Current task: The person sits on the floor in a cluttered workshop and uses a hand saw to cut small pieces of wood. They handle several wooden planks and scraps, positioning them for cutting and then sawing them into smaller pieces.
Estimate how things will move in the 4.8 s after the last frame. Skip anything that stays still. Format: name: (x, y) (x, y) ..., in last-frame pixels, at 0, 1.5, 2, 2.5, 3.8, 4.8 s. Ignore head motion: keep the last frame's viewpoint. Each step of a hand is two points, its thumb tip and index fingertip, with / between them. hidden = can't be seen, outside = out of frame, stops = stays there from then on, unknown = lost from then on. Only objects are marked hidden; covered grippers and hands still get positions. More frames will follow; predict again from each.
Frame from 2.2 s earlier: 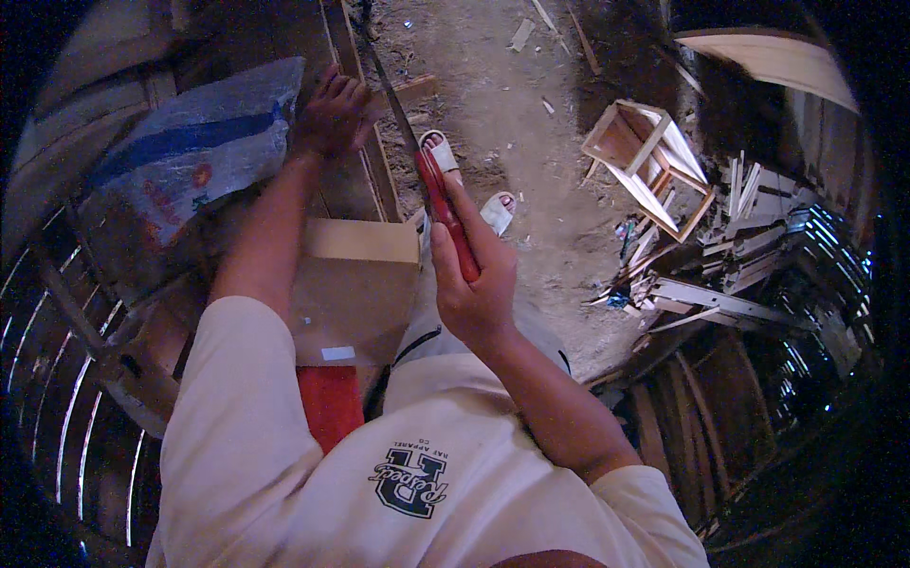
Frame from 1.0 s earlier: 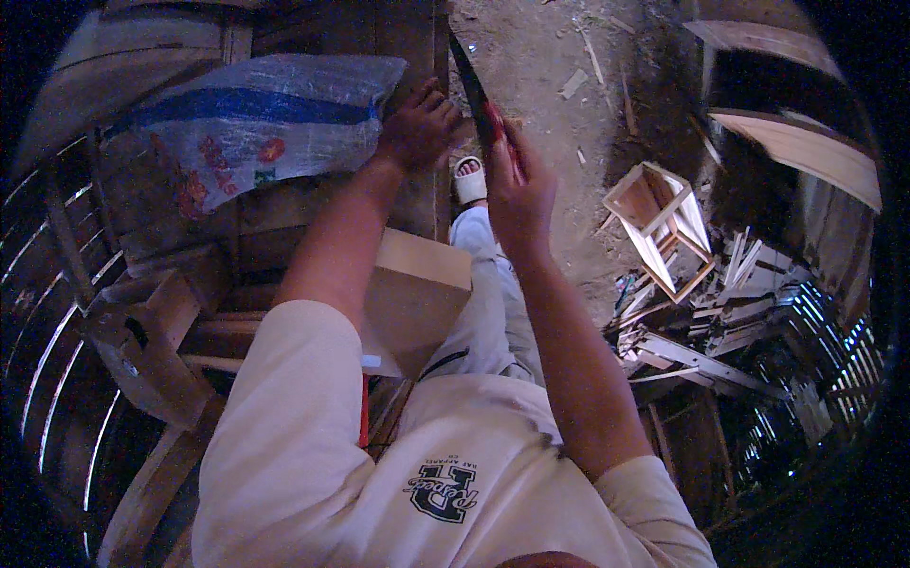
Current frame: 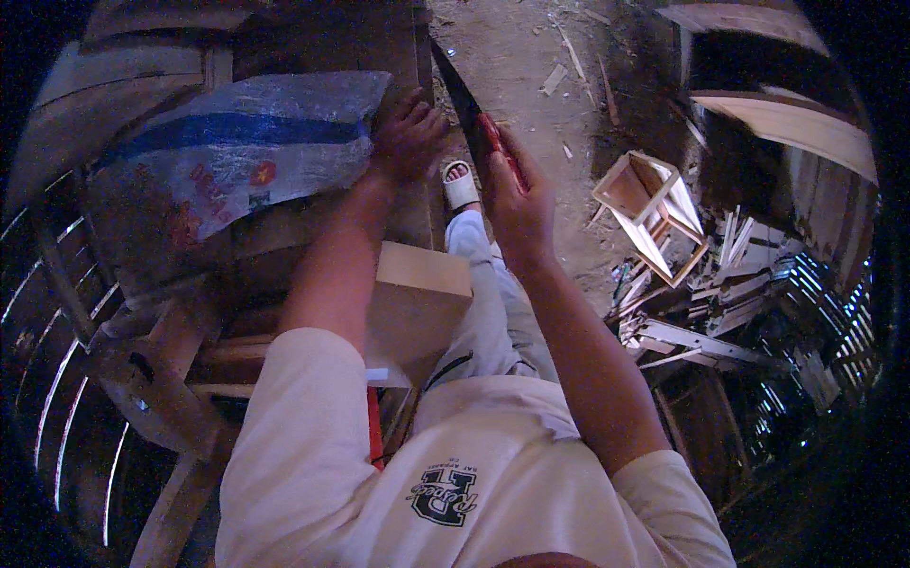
hand saw with red handle: (481, 125) (474, 138) (474, 159) (479, 190) (459, 220) (476, 216)
left hand: (440, 146)/(440, 122) (434, 143)/(436, 126) (434, 150)/(436, 123) (438, 142)/(437, 119) (435, 140)/(439, 116) (415, 138)/(413, 120)
right hand: (494, 154)/(496, 133) (489, 178)/(494, 148) (485, 208)/(491, 178) (487, 242)/(495, 204) (460, 282)/(473, 234) (468, 269)/(481, 226)

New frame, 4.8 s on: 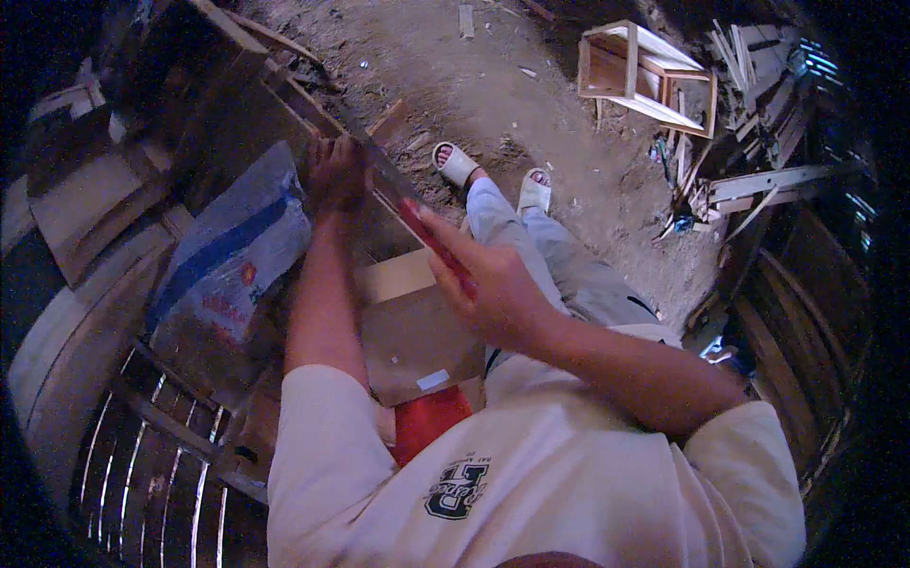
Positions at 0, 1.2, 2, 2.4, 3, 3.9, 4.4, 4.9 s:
hand saw with red handle: (405, 203) (384, 177) (359, 147) (366, 134) (374, 137) (371, 127) (376, 127) (369, 146)
short wooden strip: (378, 133) (378, 135) (379, 129) (377, 130) (386, 125) (387, 119) (397, 116) (390, 123)
left hand: (364, 158)/(352, 146) (355, 165)/(345, 145) (361, 157)/(349, 147) (372, 151)/(359, 135) (379, 140)/(368, 125) (386, 134)/(378, 124) (391, 124)/(382, 112) (386, 139)/(374, 121)
right hand: (427, 252)/(418, 207) (408, 235)/(398, 177) (386, 190)/(373, 151) (391, 172)/(381, 133) (407, 165)/(393, 134) (395, 141)/(391, 119) (397, 136)/(389, 114) (392, 164)/(379, 138)

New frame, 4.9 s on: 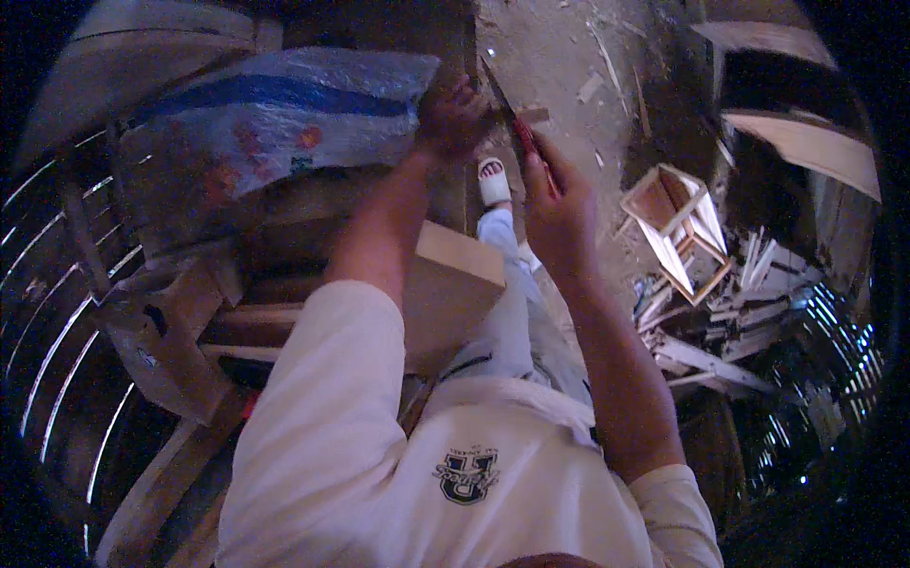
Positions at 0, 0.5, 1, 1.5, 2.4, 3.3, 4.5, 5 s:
hand saw with red handle: (519, 131) (538, 160) (520, 132) (514, 116) (533, 153) (548, 169) (481, 154) (572, 164)
right hand: (529, 159)/(528, 132) (557, 195)/(555, 158) (534, 162)/(534, 136) (531, 140)/(528, 118) (542, 194)/(549, 163) (572, 217)/(572, 183) (486, 234)/(489, 184) (604, 199)/(597, 171)

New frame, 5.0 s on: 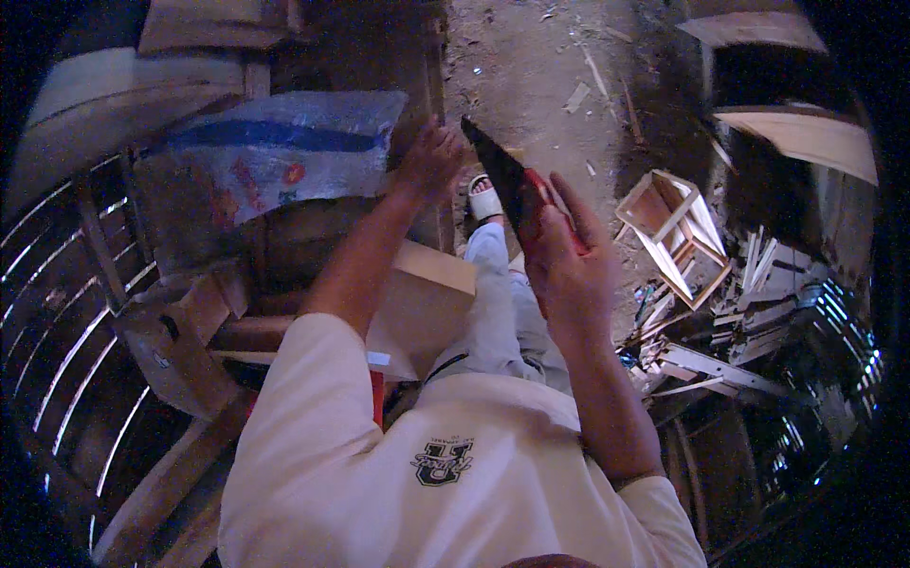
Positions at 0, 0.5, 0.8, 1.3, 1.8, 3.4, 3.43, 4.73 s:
hand saw with red handle: (520, 185) (716, 350) (745, 415) (704, 445) (711, 446) (731, 403) (731, 404) hidden
short wooden strip: (471, 153) (606, 233) (674, 358) (682, 440) (708, 428) (746, 386) (745, 387) (730, 391)
left hand: (464, 162)/(461, 145) (599, 247)/(584, 228) (661, 367)/(668, 338) (672, 445)/(685, 432) (697, 441)/(707, 425) (750, 394)/(744, 385) (749, 395)/(742, 387) (731, 388)/(734, 387)
right hand: (551, 216)/(549, 188) (683, 436)/(682, 425) (680, 451)/(712, 439) (661, 461)/(675, 459) (682, 455)/(689, 455) (734, 398)/(725, 394) (733, 399)/(724, 395) (724, 402)/(714, 395)

